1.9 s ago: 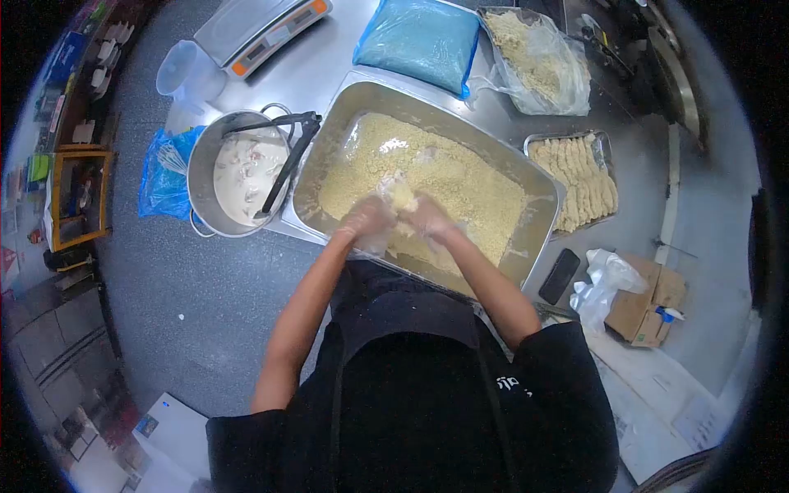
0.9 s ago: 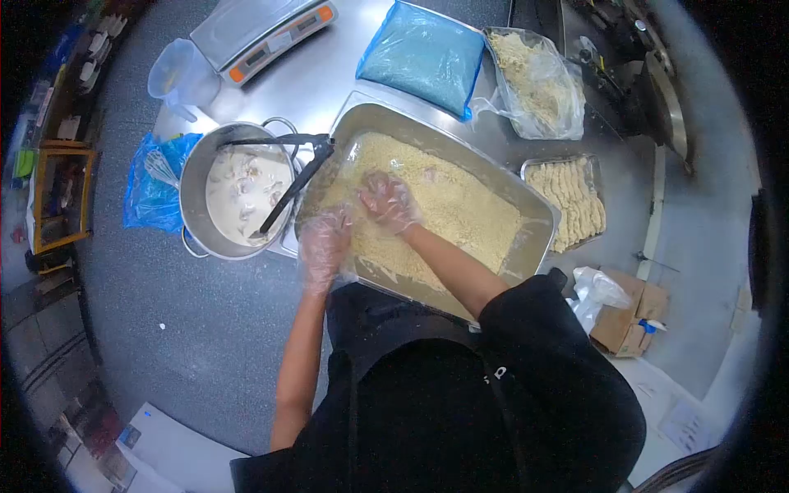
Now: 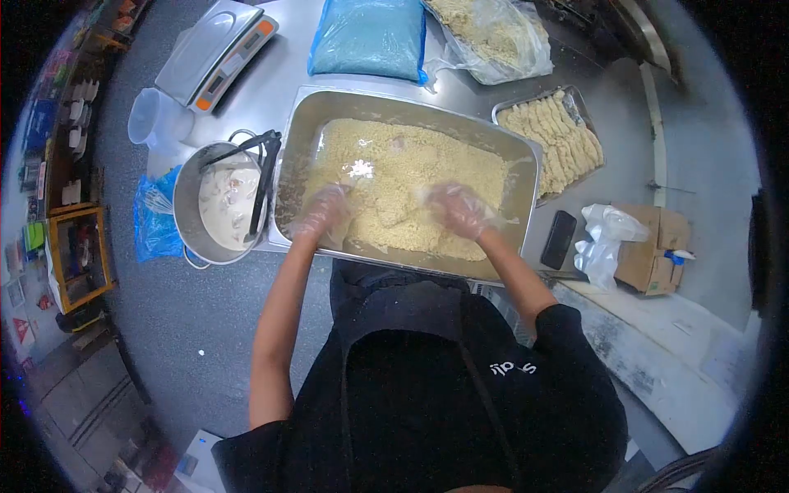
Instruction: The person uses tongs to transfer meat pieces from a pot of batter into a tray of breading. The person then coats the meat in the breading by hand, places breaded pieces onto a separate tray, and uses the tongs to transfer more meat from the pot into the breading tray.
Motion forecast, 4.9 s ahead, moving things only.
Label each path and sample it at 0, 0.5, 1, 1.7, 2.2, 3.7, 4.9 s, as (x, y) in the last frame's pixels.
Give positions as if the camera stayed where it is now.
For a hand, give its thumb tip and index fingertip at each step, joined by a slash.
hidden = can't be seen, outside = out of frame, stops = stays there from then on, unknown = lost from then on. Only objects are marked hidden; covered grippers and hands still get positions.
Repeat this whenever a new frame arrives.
breaded meat piece: (394, 207) (392, 231) hidden hidden (480, 193) (569, 102) hidden
left hand: (351, 205)/(341, 197) (375, 223)/(370, 225) (336, 190)/(328, 186) (377, 193)/(365, 178) (383, 208)/(370, 193) (362, 201)/(353, 194) (398, 189)/(399, 179)
right hand: (426, 216)/(429, 195) (398, 239)/(407, 217) (349, 196)/(347, 183) (387, 169)/(388, 158) (468, 193)/(468, 183) (567, 102)/(577, 97) (408, 181)/(418, 172)

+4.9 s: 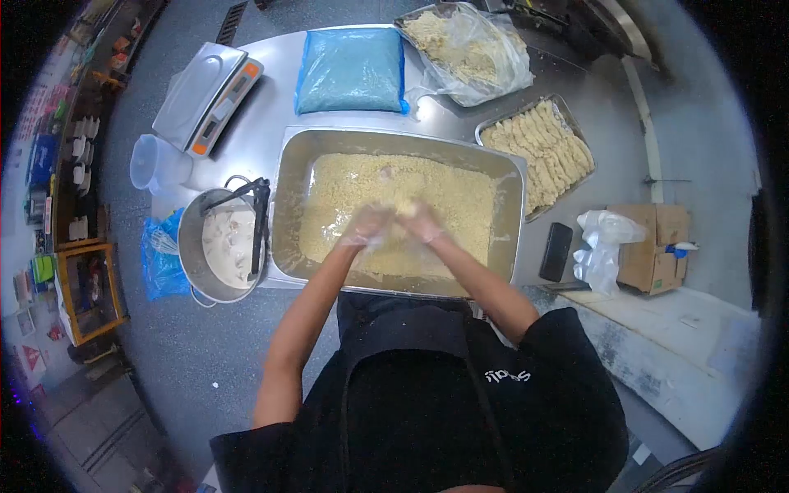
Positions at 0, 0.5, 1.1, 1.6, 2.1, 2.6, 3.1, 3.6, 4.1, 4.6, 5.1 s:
breaded meat piece: (386, 174) (386, 174) (386, 174) (386, 174) (386, 174) (386, 174) (386, 174) (391, 186) (396, 200) (402, 217) (446, 208)
left hand: (389, 221)/(389, 211) (324, 242)/(316, 241) (326, 248)/(317, 243) (327, 247)/(318, 241) (329, 245)/(321, 242) (333, 244)/(322, 241) (328, 243)/(322, 244) (323, 241)/(316, 244) (326, 240)/(319, 238) (372, 233)/(365, 214) (456, 225)/(442, 200)
right hand: (397, 213)/(407, 203) (374, 196)/(367, 176) (382, 232)/(389, 216) (391, 244)/(394, 221) (423, 256)/(426, 237) (426, 243)/(432, 225) (390, 254)/(401, 235) (370, 211)/(372, 192) (373, 206)/(375, 194) (413, 232)/(419, 213) (493, 205)/(481, 192)

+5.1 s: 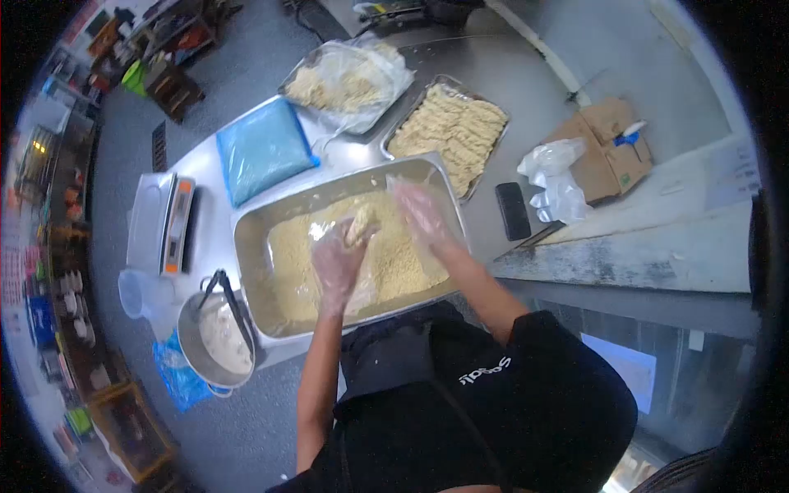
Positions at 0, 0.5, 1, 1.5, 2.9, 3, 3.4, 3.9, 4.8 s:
black tongs: (238, 314) (238, 314) (238, 314) (238, 314) (224, 317) (222, 318) (240, 310) (239, 325) (203, 322)
breaded meat piece: (360, 226) (405, 223) (450, 85) (450, 89) hidden hidden hidden hidden hidden
left hand: (373, 235)/(353, 222) (349, 282)/(334, 268) (320, 276)/(308, 274) (313, 282)/(300, 280) (269, 395)/(279, 399) (277, 402)/(283, 403) (332, 422)/(331, 420) (289, 408)/(295, 407) (309, 412)/(304, 410)
right hand: (395, 202)/(386, 198) (413, 202)/(396, 210) (459, 83)/(454, 81) (479, 65)/(473, 63) (221, 345)/(192, 334) (221, 345)/(187, 338) (230, 319)/(205, 313) (213, 346)/(213, 336) (183, 359)/(174, 341)

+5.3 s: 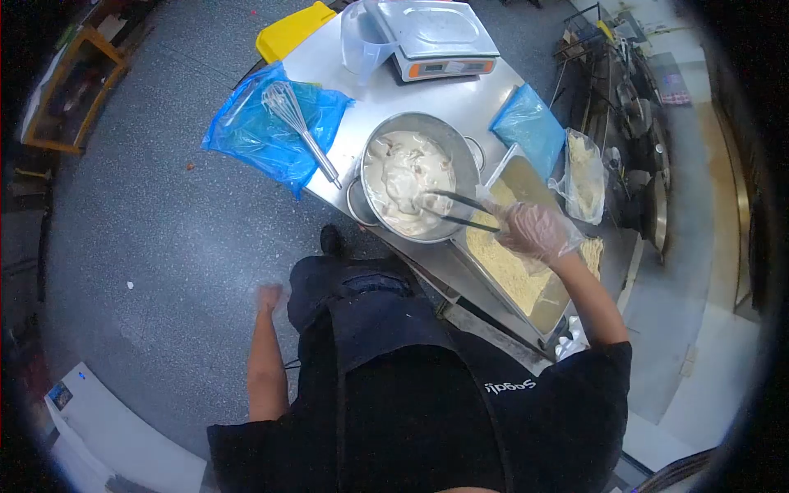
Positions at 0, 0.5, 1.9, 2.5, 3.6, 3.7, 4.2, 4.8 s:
black tongs: (471, 212) (445, 171) (460, 209) (508, 186) (551, 181) (562, 181) (586, 182) (589, 193)
long battered meat piece: hidden hidden hidden (436, 167) (456, 156) (457, 150) (477, 140) (463, 133)
left hand: (281, 290)/(278, 288) (284, 277)/(279, 274) (287, 275)/(283, 277) (285, 286)/(283, 287) (286, 277)/(283, 278) (286, 275)/(284, 278) (287, 275)/(285, 276) (284, 273)/(285, 267)
right hand: (501, 232)/(489, 196) (472, 182)/(464, 159) (489, 218)/(474, 190) (551, 216)/(537, 174) (604, 232)/(591, 178) (615, 235)/(605, 178) (636, 244)/(636, 187) (638, 254)/(639, 213)

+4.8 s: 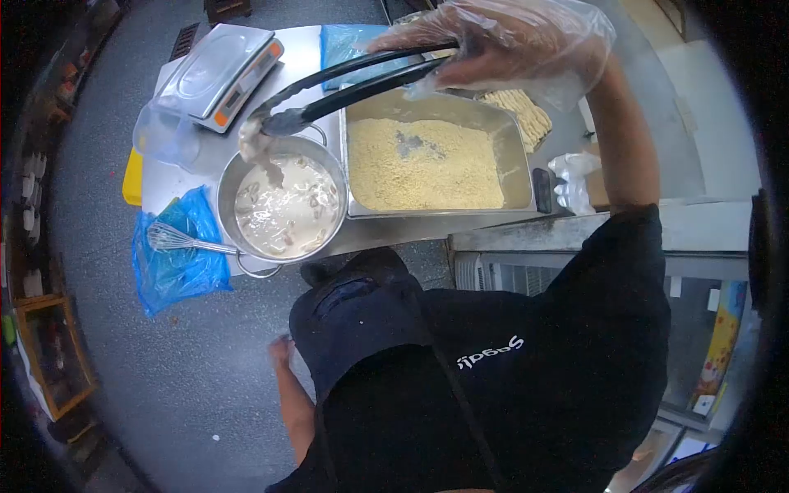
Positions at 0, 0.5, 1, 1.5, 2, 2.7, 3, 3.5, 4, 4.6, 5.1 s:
black tongs: (360, 83) (422, 93) (473, 157) (392, 137) (310, 180) (296, 135) (287, 139) (313, 141) (366, 152) (475, 136) (399, 149)
long battered meat piece: (256, 145) (310, 151) (406, 181) (430, 190) stops
small battered meat piece: hidden hidden hidden hidden hidden (293, 164) (283, 173) (292, 179) (302, 184) (416, 149) (402, 177)
left hand: (289, 339)/(287, 333) (292, 332)/(289, 329) (288, 309)/(289, 310) (291, 330)/(284, 326) (298, 349)/(292, 347) (291, 342)/(290, 344) (292, 344)/(290, 345) (296, 346)/(293, 342) (277, 325)/(275, 322) (289, 338)/(290, 337) (284, 327)/(283, 326)
right hand: (462, 80)/(415, 40) (521, 91)/(483, 46) (532, 151)/(507, 137) (453, 129)/(440, 104) (327, 155)/(330, 149) (354, 89)/(314, 93) (345, 102)/(303, 97) (380, 109)/(337, 94) (439, 137)/(415, 118) (527, 156)/(505, 128) (464, 160)/(435, 118)

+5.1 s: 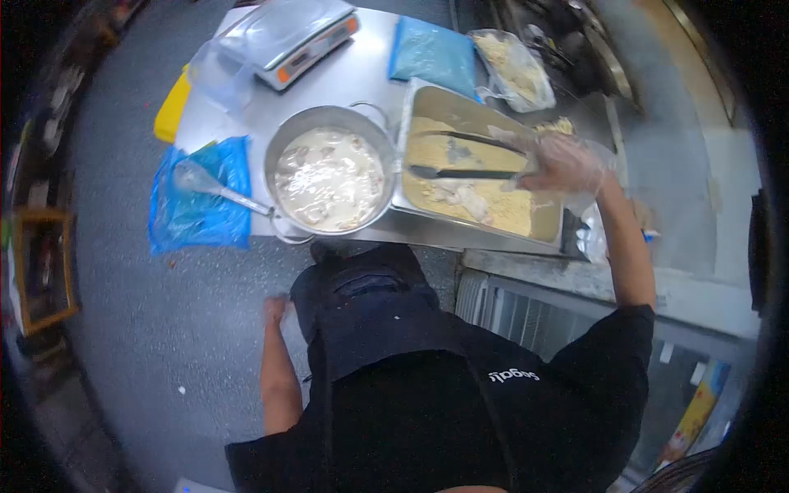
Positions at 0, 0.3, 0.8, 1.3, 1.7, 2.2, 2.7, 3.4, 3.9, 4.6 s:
black tongs: (471, 157) (385, 157) (388, 144) (402, 120) (416, 129) (512, 160) (576, 179) (376, 134) (345, 135) (364, 130)
battered meat strip: hidden hidden (349, 162) (353, 140) (353, 149) (420, 161) (487, 181) stops
left hand: (287, 299)/(285, 297) (292, 311)/(291, 310) (296, 330)/(294, 331) (289, 312)/(287, 312) (293, 320)/(290, 318) (285, 305)/(283, 299) (286, 304)/(285, 298) (295, 311)/(291, 308) (296, 318)/(293, 319) (290, 312)/(288, 314)
right hand: (528, 185)/(511, 138) (423, 158)/(421, 143) (442, 125)/(441, 115) (476, 108)/(441, 88) (483, 133)/(472, 100) (564, 182)/(539, 150) (595, 189)/(587, 174) (411, 129)/(398, 110) (369, 116)/(377, 114) (433, 122)/(400, 102)

